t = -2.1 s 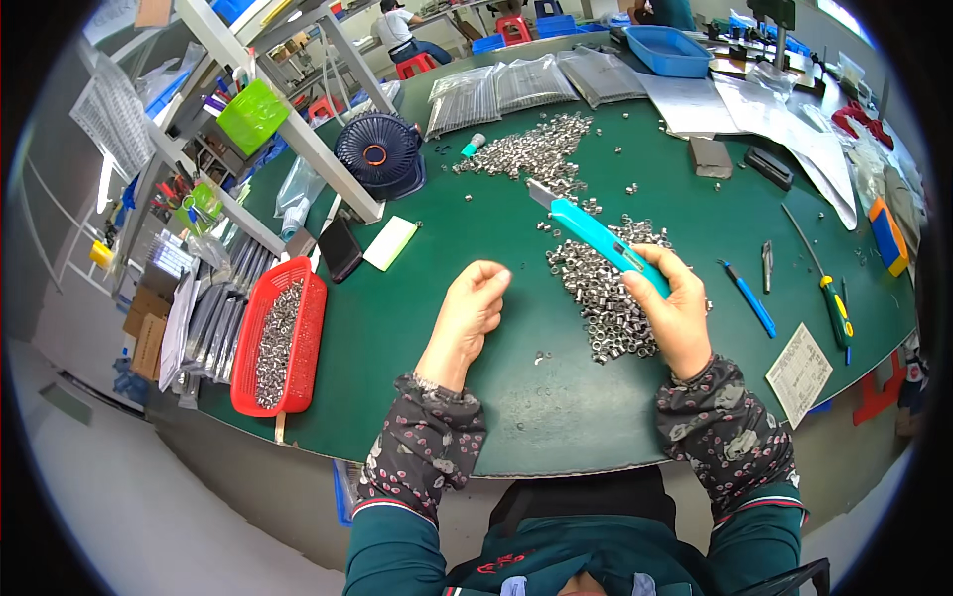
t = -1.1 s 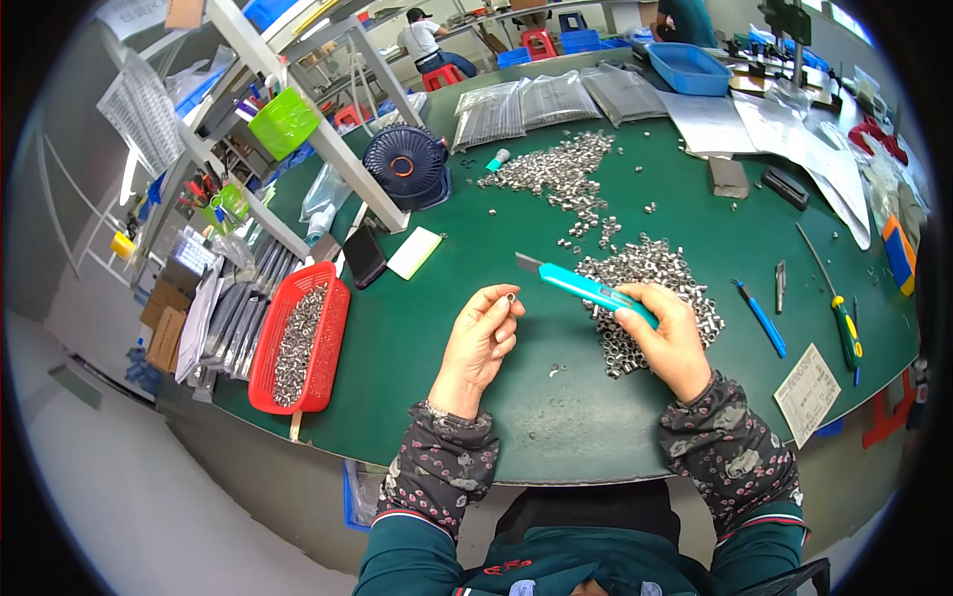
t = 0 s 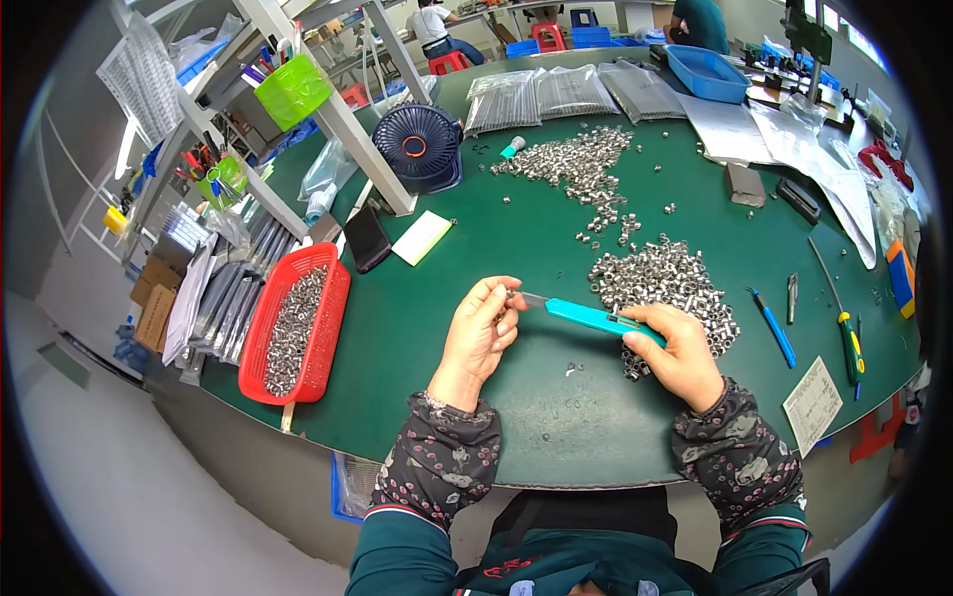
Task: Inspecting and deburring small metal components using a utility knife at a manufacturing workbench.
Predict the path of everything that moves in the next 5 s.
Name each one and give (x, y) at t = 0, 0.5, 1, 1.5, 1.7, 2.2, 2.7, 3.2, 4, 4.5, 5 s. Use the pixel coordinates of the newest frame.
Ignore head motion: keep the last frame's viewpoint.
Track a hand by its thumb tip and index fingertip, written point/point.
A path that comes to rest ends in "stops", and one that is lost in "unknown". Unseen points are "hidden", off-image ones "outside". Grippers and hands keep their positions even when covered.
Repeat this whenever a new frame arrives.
teal utility knife: (594, 319) (593, 321) (593, 324) (602, 303) (600, 311) (595, 321) (593, 321) (647, 254) (621, 277) (593, 319) (593, 323)
small metal ring component: hidden hidden hidden hidden hidden hidden hidden hidden (540, 284) (513, 293) (518, 301)
left hand: (498, 282)/(515, 286) (499, 284)/(517, 286) (507, 288)/(523, 290) (503, 285)/(524, 286) (503, 285)/(520, 282) (505, 291)/(518, 286) (508, 290)/(521, 287) (529, 280)/(534, 285) (529, 284)/(540, 279) (501, 292)/(517, 285) (509, 294)/(525, 290)

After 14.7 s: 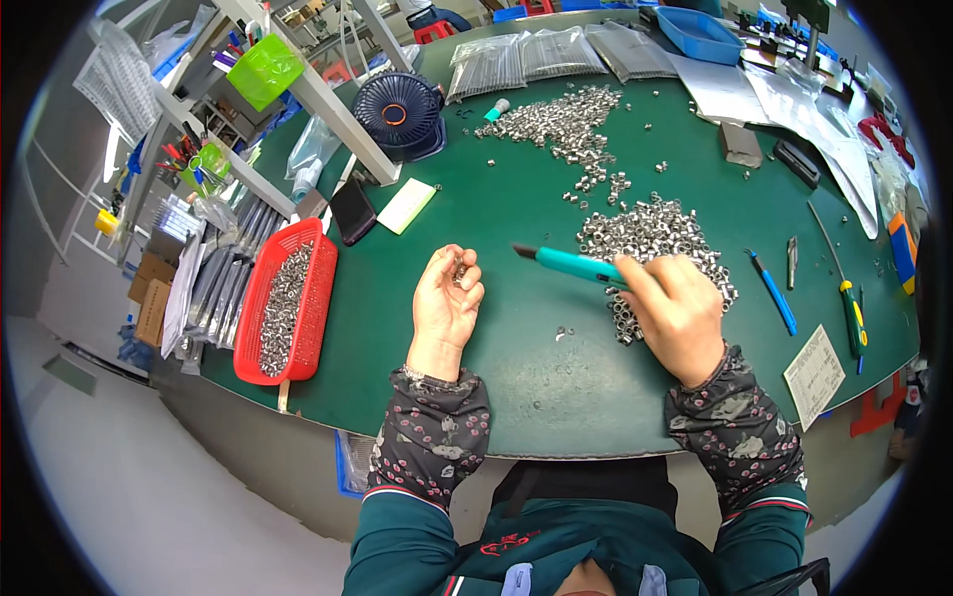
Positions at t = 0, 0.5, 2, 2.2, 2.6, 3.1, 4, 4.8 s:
teal utility knife: (584, 267) (635, 213) (583, 285) (584, 285) (584, 283) (584, 284) (590, 269) (592, 265)
left hand: (447, 247)/(456, 252) (560, 238)/(564, 237) (489, 255)/(498, 249) (493, 255)/(502, 252) (497, 255)/(506, 258) (498, 255)/(506, 264) (489, 248)/(498, 273) (479, 245)/(487, 243)
right hand: (636, 295)/(630, 267) (662, 257)/(677, 220) (616, 313)/(615, 285) (615, 311)/(616, 287) (618, 307)/(621, 277) (621, 306)/(625, 275) (627, 301)/(632, 269) (627, 297)/(631, 262)

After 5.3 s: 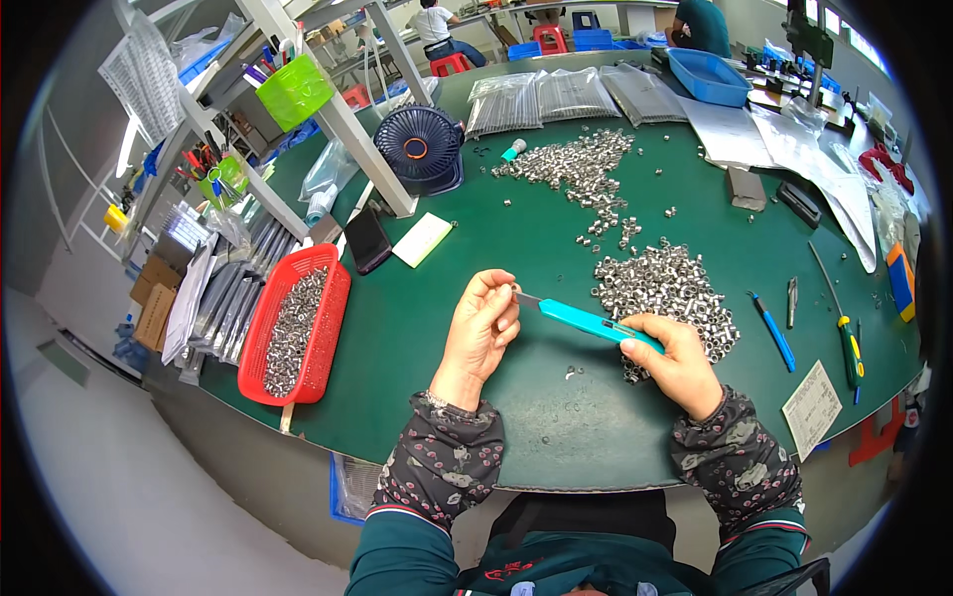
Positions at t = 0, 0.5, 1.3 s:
teal utility knife: (591, 323) (591, 322) (605, 296)
right hand: (622, 348)/(624, 329) (624, 346)/(627, 324) (639, 331)/(650, 300)

